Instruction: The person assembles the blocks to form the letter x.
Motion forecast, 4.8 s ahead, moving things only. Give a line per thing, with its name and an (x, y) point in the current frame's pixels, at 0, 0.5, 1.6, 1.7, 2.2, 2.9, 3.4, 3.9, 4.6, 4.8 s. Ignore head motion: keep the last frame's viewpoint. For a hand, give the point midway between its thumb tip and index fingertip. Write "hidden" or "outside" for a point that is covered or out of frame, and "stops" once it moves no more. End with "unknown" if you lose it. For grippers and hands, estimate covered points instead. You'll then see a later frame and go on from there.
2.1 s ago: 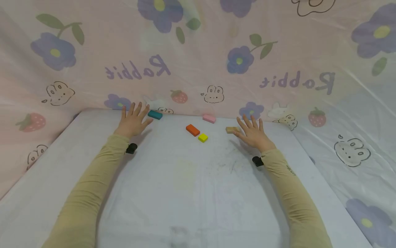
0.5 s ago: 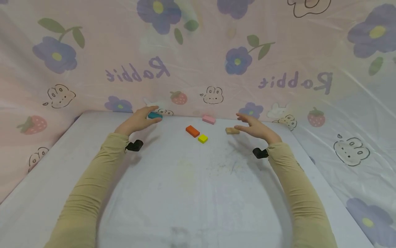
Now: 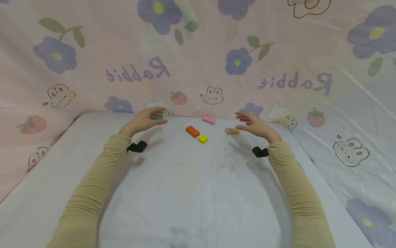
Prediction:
left hand: (167, 115) (172, 117) (189, 128) (191, 129) (199, 133) (203, 140) (204, 139) stops
right hand: (239, 120) (238, 121) (236, 124) (236, 124) (234, 127) (231, 129) stops

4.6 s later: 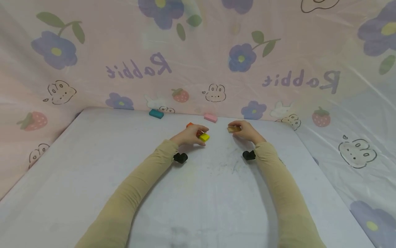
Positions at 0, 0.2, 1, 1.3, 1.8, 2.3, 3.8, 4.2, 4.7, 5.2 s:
yellow square block: (205, 137) (205, 137) (205, 138) (205, 138) (205, 140) (203, 141) (199, 146) (201, 147) stops
natural wood rectangular block: (234, 129) (234, 129) (233, 130) (233, 131) (233, 131) (232, 133) (223, 145) (218, 148) (214, 153) (213, 153)
left hand: (209, 138) (208, 138) (208, 138) (208, 140) (208, 141) (206, 142) (202, 148) stops
right hand: (234, 130) (233, 130) (234, 130) (233, 131) (233, 131) (233, 132) (222, 145) (218, 149) (215, 153) (214, 154)

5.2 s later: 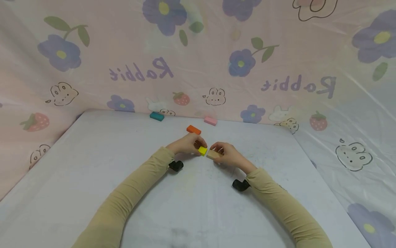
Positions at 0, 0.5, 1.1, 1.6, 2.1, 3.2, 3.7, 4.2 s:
left hand: (205, 152) (201, 149) (201, 149) (202, 149) (201, 148) (197, 141) (195, 140) (194, 134)

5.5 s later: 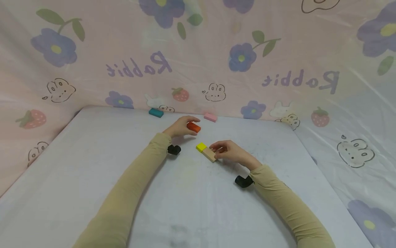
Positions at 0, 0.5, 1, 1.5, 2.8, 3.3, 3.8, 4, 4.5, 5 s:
orange rectangular block: (194, 127) (194, 127) (193, 129) (193, 131) (191, 133) (188, 134) (186, 133) (186, 133) (184, 137) (186, 142)
left hand: (199, 127) (200, 129) (198, 131) (196, 132) (194, 133) (190, 134) (189, 134) (188, 134) (188, 137) (191, 143)

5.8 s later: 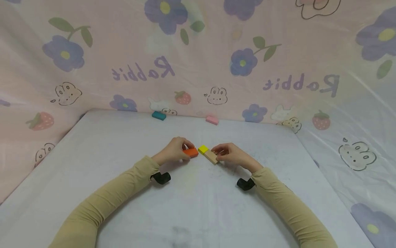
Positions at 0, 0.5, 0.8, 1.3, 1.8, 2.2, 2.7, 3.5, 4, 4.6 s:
right hand: (216, 155) (216, 155) (216, 156) (216, 156) (216, 156) (216, 156) (216, 156) (216, 156) (216, 152) (218, 130)

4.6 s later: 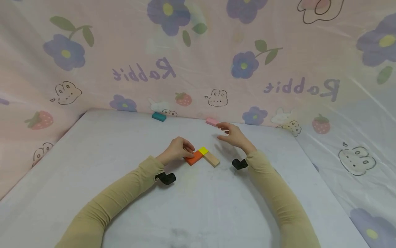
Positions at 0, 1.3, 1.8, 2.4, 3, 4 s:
pink rectangular block: (212, 122) (212, 121) (212, 122) (212, 127) (212, 129) (217, 129)
right hand: (219, 132) (214, 124) (215, 122) (214, 127) (214, 129) (218, 129)

